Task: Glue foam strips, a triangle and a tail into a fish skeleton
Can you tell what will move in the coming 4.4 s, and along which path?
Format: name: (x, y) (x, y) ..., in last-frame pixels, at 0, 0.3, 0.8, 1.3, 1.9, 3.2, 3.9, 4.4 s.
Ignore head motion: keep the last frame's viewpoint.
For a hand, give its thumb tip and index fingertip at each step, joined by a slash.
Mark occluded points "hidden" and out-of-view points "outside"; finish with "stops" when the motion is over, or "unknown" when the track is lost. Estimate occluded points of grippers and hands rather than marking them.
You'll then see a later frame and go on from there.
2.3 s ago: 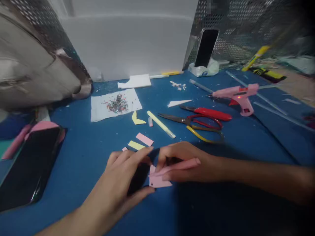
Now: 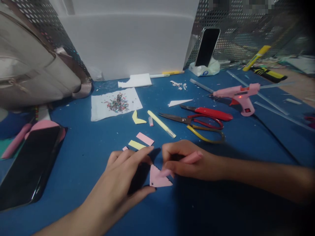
right hand: (162, 171)/(172, 170) (162, 173)/(170, 172) (162, 172)/(173, 172) (163, 168)/(177, 172) (163, 164)/(178, 168) (162, 170)/(171, 170) (164, 162)/(178, 171) (164, 165)/(177, 172)

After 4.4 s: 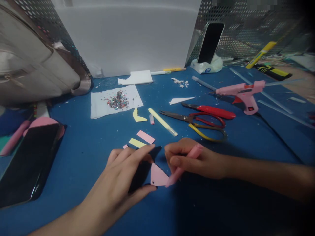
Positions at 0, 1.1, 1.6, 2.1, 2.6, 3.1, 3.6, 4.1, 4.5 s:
pink marker pen: (184, 165) (182, 161) (182, 156) (184, 159) (186, 159) (187, 159) (184, 155) stops
right hand: (166, 164)/(179, 171) (166, 161)/(176, 168) (166, 153)/(176, 167) (166, 152)/(177, 169) (168, 149)/(178, 167) (170, 146)/(178, 168) (171, 144)/(177, 170) (171, 142)/(173, 173) (167, 144)/(178, 167)

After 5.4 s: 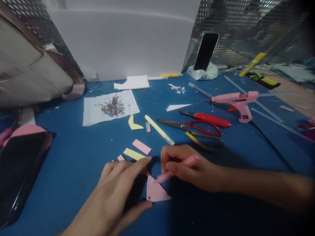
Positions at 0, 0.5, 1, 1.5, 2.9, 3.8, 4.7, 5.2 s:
pink marker pen: (178, 169) (178, 168) (177, 170) (179, 175) (178, 176) (181, 172) (182, 171) (179, 171)
right hand: (163, 167)/(173, 176) (163, 167)/(170, 175) (162, 171)/(172, 177) (162, 179)/(170, 183) (163, 186)/(169, 190) (165, 167)/(174, 182) (165, 163)/(176, 178) (162, 167)/(170, 178)

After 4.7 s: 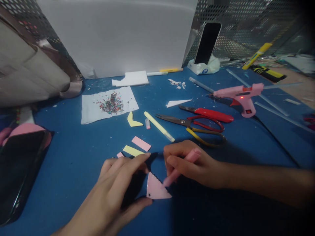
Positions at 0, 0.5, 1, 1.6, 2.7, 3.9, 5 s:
pink foam triangle: (156, 188) (156, 188) (156, 188) (156, 189) (157, 188) (97, 185) (97, 186)
pink marker pen: (182, 167) (179, 168) (182, 166) (178, 160) (182, 161) (198, 180) (201, 178)
small pink marker cap: (148, 123) (148, 123) (148, 123) (148, 123) (148, 123) (148, 123) (149, 131)
left hand: (144, 191)/(148, 157) (145, 189)/(147, 156) (145, 189)/(148, 157) (145, 190)/(148, 157) (146, 190)/(147, 157) (89, 192)/(82, 152) (155, 135)/(161, 138)
right hand: (164, 159)/(176, 175) (162, 163)/(171, 175) (163, 156)/(173, 174) (164, 153)/(172, 171) (170, 148)/(172, 170) (184, 167)/(184, 186) (187, 167)/(186, 183)

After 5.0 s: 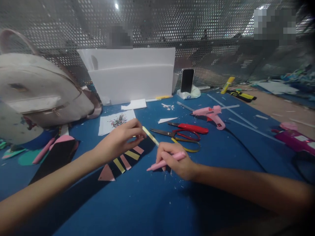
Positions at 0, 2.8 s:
pink marker pen: (167, 161) (169, 200)
left hand: (142, 137)/(147, 140) (133, 223)/(139, 228)
right hand: (158, 153)/(159, 166) (142, 233)/(137, 221)

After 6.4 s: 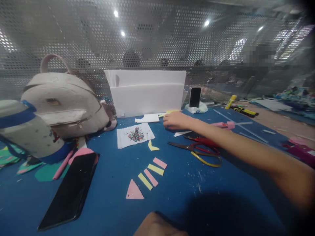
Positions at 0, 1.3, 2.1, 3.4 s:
right hand: (168, 129)/(165, 126) (163, 123)/(161, 120) (165, 111)/(164, 110) (195, 75)/(194, 75)

